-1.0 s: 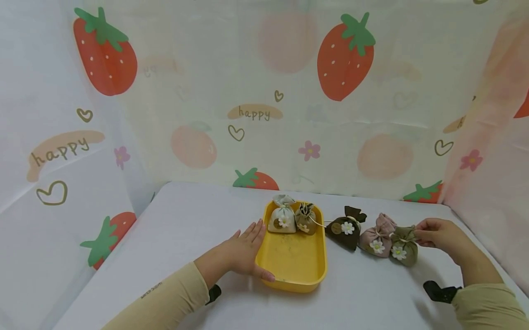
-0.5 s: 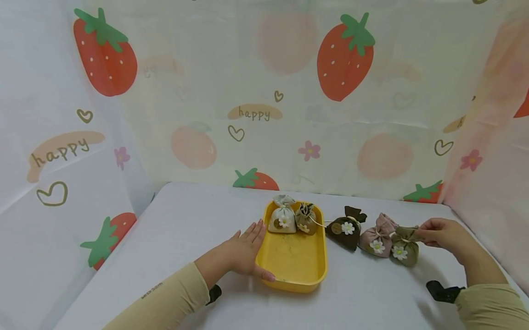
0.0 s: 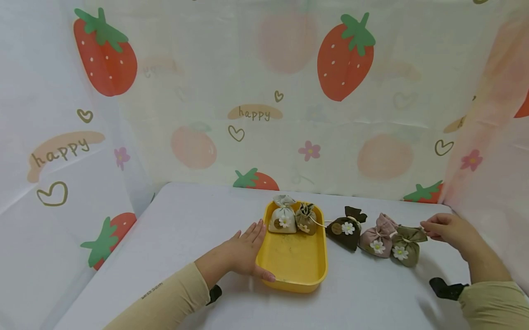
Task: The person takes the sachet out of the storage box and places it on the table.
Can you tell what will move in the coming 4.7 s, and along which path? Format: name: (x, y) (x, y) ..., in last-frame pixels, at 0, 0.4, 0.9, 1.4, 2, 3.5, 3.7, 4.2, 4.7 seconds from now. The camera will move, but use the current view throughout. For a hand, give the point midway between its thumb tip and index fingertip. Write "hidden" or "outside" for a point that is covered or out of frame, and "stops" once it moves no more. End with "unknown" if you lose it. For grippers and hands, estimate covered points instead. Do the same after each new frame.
right hand: (406, 224) (406, 216) (391, 200) (362, 189) (325, 193) (304, 202) stops

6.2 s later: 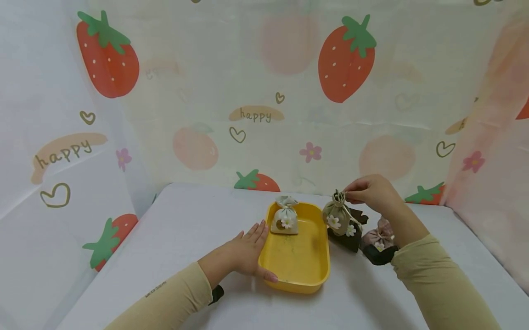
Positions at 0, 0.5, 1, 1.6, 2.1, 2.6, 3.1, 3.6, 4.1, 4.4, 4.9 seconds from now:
tan sachet with white flower: (336, 217) (345, 233) (342, 248) (345, 254) stops
right hand: (334, 192) (342, 206) (340, 225) (348, 228) (349, 227) (353, 215) (343, 204) (325, 196) (308, 191) (304, 190) (302, 190)

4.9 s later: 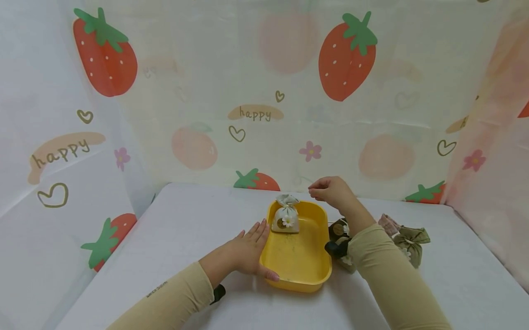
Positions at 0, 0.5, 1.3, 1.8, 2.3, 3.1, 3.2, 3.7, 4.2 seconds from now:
off-white sachet with white flower: (286, 219) (286, 219) (286, 219) (286, 219) (285, 220) (290, 216) (292, 215) (295, 212) (304, 214)
right hand: (303, 189) (298, 192) (293, 197) (288, 201) (288, 203) (292, 198) (293, 197) (296, 194) (306, 195)

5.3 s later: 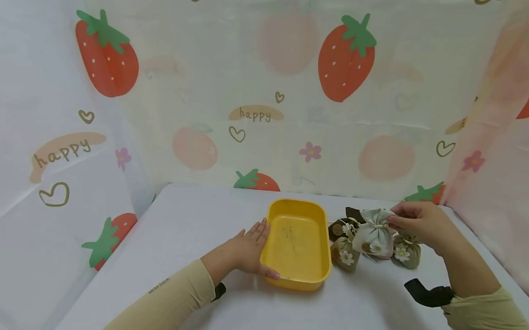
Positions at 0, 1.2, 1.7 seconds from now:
off-white sachet with white flower: (374, 238) (378, 260) hidden
right hand: (373, 215) (378, 240) unknown

